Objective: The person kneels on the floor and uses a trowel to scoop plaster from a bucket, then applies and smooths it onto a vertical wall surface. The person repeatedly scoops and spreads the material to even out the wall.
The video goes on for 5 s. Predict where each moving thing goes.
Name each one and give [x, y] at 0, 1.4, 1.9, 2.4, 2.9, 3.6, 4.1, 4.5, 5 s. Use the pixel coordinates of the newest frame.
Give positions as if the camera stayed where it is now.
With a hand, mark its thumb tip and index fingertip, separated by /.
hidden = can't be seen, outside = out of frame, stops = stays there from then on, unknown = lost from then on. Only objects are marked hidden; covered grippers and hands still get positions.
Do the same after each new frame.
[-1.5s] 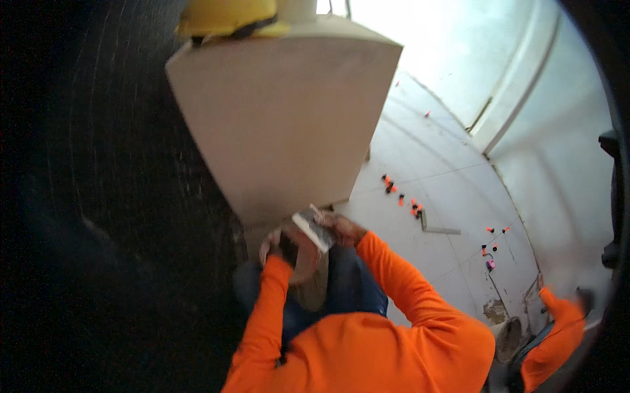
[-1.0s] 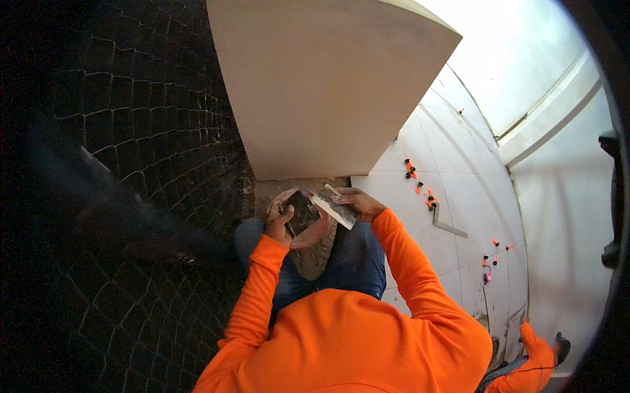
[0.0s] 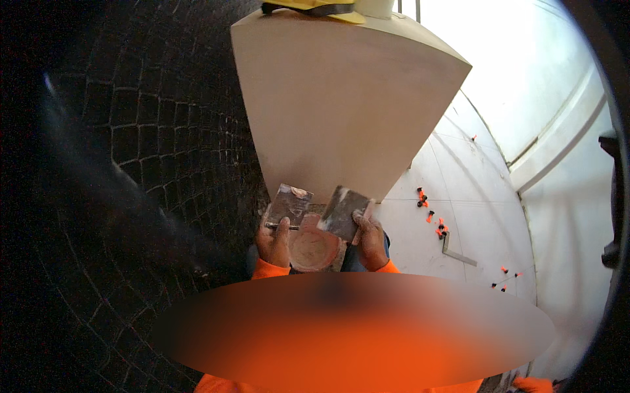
steel putty scraper with pale grip: [345, 213] [447, 75] [436, 64] [446, 67] [453, 68] [446, 85] [442, 76] [442, 74] [434, 71]
steel putty scraper with dark grip: [289, 207] [197, 228] [193, 231] [194, 231] [191, 230] [197, 228] hidden hidden hidden
left hand: [286, 218]/[280, 203] [224, 270]/[201, 244] [218, 272]/[200, 248] [219, 275]/[203, 255] [216, 273]/[202, 252] [224, 275]/[208, 255] unknown
right hand: [355, 214]/[348, 210] [428, 94]/[448, 79] [431, 83]/[447, 69] [434, 81]/[456, 68] [438, 82]/[460, 71] [425, 100]/[446, 78] [427, 89]/[448, 78] [429, 88]/[451, 78] [424, 82]/[440, 68]

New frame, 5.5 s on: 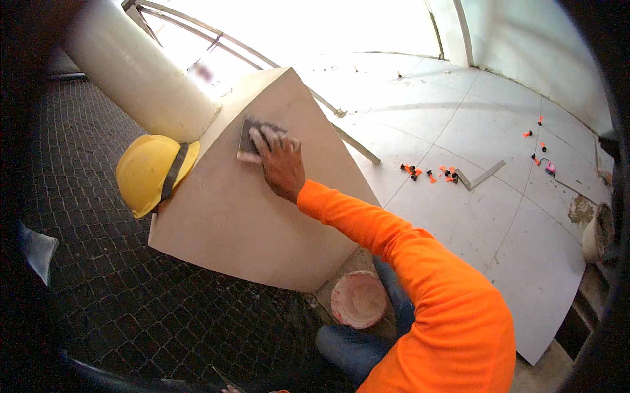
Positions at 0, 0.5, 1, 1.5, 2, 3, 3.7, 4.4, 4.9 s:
steel putty scraper with pale grip: [258, 140] [283, 129] [280, 123] [292, 95] [254, 163] [315, 86] [324, 299] [366, 285] [369, 276]
steel putty scraper with dark grip: hidden hidden hidden hidden hidden [232, 380] [301, 330] [335, 299] [348, 290]
right hand: [257, 158]/[258, 134] [289, 137]/[285, 114] [285, 139]/[281, 113] [291, 118]/[292, 92] [259, 176]/[248, 154] [320, 93]/[315, 86] [314, 291]/[311, 292] [359, 285]/[347, 278] [371, 277]/[362, 275]

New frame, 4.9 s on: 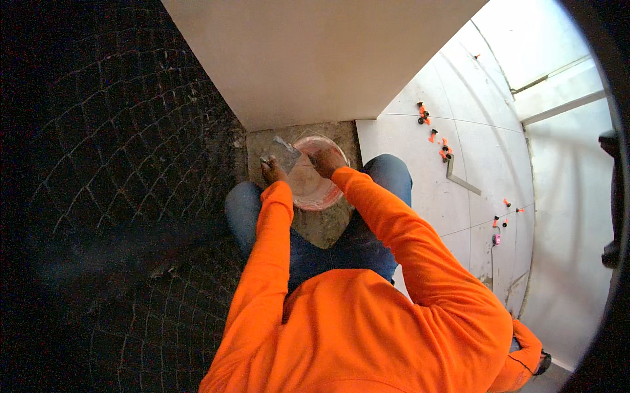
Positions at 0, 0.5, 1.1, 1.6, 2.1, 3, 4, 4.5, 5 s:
steel putty scraper with pale grip: [313, 157] [312, 159] [293, 175] [326, 140] [299, 130] [317, 137] [312, 132] [320, 143] [405, 60]
steel putty scraper with dark grip: [282, 154] [273, 162] [268, 161] [260, 145] [272, 148] [247, 164] [245, 149] [245, 135] [101, 130]
left hand: [271, 154]/[261, 157] [264, 161]/[258, 167] [262, 161]/[255, 171] [248, 148]/[247, 145] [262, 155]/[264, 140] [233, 176]/[237, 155] [230, 157]/[232, 143] [233, 144]/[232, 133] [88, 155]/[97, 130]
right hand: [315, 160]/[308, 150] [314, 161]/[316, 152] [296, 177]/[294, 171] [329, 142]/[328, 132] [322, 140]/[305, 131] [324, 134]/[316, 120] [341, 143]/[323, 135] [338, 152]/[316, 135] [400, 68]/[420, 56]

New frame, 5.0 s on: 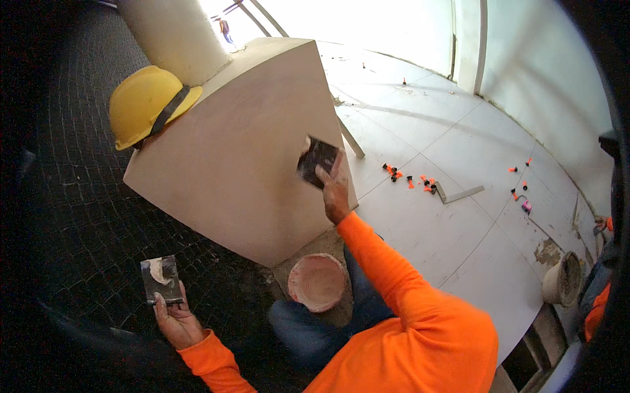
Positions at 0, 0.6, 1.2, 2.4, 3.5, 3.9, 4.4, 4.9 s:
steel putty scraper with pale grip: [319, 162] [278, 123] [307, 87] [300, 95] [329, 108] [281, 119] [291, 99] [231, 179]
right hand: [318, 170]/[327, 150] [285, 138]/[286, 112] [305, 117]/[310, 91] [304, 116]/[311, 86] [320, 127]/[320, 105] [282, 133]/[289, 109] [287, 124]/[286, 95] [235, 189]/[226, 169]

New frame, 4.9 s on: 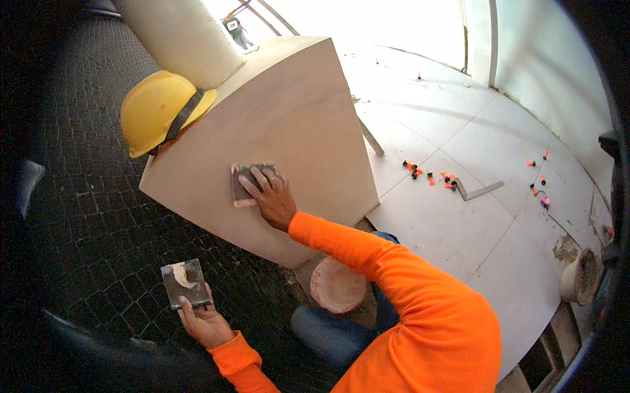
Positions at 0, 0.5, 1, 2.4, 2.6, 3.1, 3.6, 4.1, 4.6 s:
steel putty scraper with pale grip: [251, 184] [318, 112] [335, 105] [291, 251] [298, 232] [297, 237] [274, 249] [183, 179] [185, 191]
steel putty scraper with dark grip: [185, 284] [187, 283] [190, 282] [271, 280] [261, 286] [249, 285] [254, 276] [213, 294] [219, 294]
left hand: [181, 298]/[177, 287] [182, 297]/[176, 286] [185, 297]/[180, 287] [266, 291]/[261, 281] [257, 300]/[254, 289] [247, 299]/[245, 287] [262, 298]/[252, 285] [215, 307]/[217, 294] [219, 308]/[222, 294]
right hand: [255, 194]/[245, 174] [312, 129]/[316, 107] [324, 126]/[326, 104] [301, 251]/[290, 252] [306, 232]/[295, 227] [299, 236]/[290, 225] [278, 242]/[269, 223] [204, 182]/[176, 184] [202, 186]/[183, 198]

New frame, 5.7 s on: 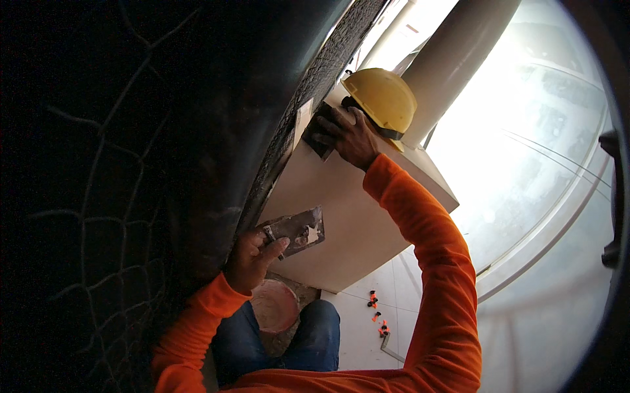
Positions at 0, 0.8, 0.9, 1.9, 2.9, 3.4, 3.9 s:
steel putty scraper with pale grip: [323, 131] [362, 158] [358, 164] [327, 130] [343, 139] [382, 186] [342, 249]
steel putty scraper with dark grip: [294, 232] [293, 232] [293, 231] [294, 231] [294, 230] [290, 228] [297, 250]
left hand: [286, 242]/[293, 232] [281, 239]/[287, 235] [282, 239]/[289, 235] [285, 241]/[293, 234] [282, 237]/[287, 236] [279, 238]/[281, 229] [285, 257]/[287, 242]
right hand: [334, 139]/[316, 135] [371, 168]/[351, 161] [371, 173]/[349, 166] [343, 139]/[323, 136] [357, 146]/[337, 139] [393, 198]/[376, 187] [337, 252]/[329, 242]

